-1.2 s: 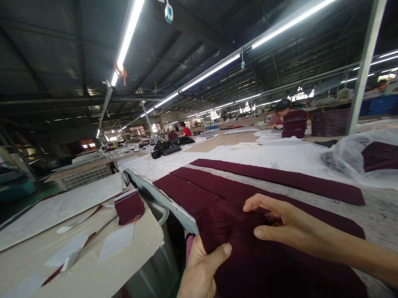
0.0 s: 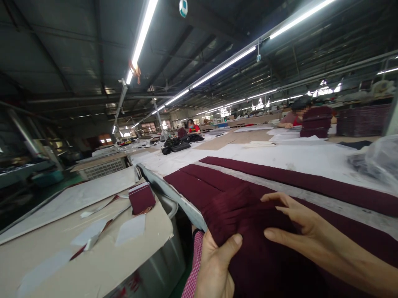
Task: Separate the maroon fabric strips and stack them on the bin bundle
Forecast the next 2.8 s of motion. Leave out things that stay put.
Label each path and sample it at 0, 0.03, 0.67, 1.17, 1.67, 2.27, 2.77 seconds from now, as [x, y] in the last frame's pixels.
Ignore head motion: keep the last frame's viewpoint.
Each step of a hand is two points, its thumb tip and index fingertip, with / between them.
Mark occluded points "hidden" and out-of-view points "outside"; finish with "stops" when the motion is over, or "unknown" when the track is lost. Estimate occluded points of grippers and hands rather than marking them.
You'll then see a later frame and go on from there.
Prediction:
bunch of maroon fabric strips: [252, 243] [251, 243] [250, 240] [252, 241] [256, 240] [266, 252] [257, 246]
left hand: [242, 232]/[231, 216] [242, 232]/[230, 215] [218, 212]/[216, 201] [218, 213]/[226, 204] [249, 238]/[236, 213] [267, 252]/[260, 224] [253, 240]/[244, 221]

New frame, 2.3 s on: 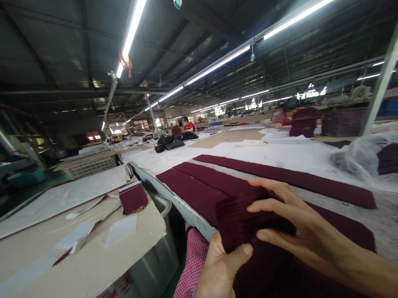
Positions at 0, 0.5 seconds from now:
bunch of maroon fabric strips: [256, 246] [248, 240]
left hand: [257, 246]/[252, 220] [244, 235]/[236, 217]
right hand: [258, 227]/[250, 215] [258, 230]/[258, 217]

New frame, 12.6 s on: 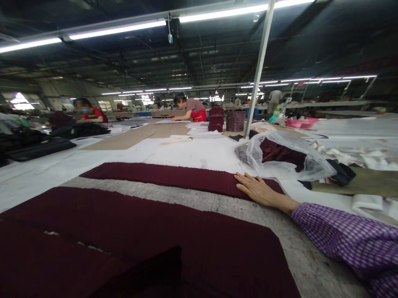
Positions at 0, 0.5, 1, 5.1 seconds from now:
right hand: [237, 187]/[232, 179] [248, 184]/[245, 175] [247, 184]/[240, 184] unknown

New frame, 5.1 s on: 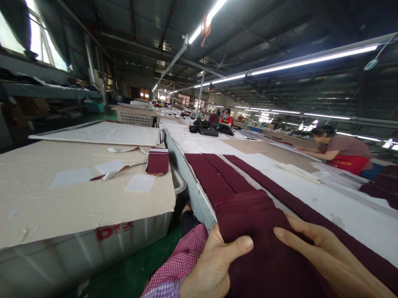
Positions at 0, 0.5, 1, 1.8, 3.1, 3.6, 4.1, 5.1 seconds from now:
bunch of maroon fabric strips: [261, 246] [261, 246] [258, 252] [254, 252] [256, 249] [252, 245] [254, 244] [255, 250]
left hand: [257, 241]/[250, 213] [255, 240]/[249, 220] [253, 240]/[251, 221] [248, 240]/[250, 222] [251, 243]/[252, 220] [252, 244]/[250, 219] [252, 240]/[247, 219] [244, 237]/[247, 220]

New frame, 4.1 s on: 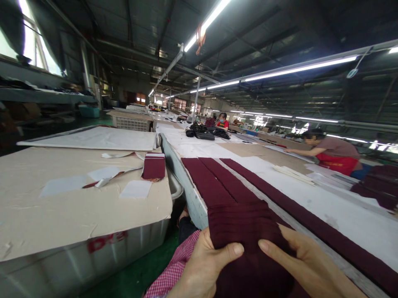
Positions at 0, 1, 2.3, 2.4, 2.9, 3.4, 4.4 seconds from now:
bunch of maroon fabric strips: [250, 250] [251, 256] [245, 259] [244, 259] [242, 256] [239, 255] [237, 255]
left hand: [248, 247]/[243, 225] [241, 244]/[243, 226] [237, 243]/[241, 233] [237, 242]/[241, 234] [236, 242]/[239, 235] [232, 236]/[233, 237] [232, 239]/[234, 241]

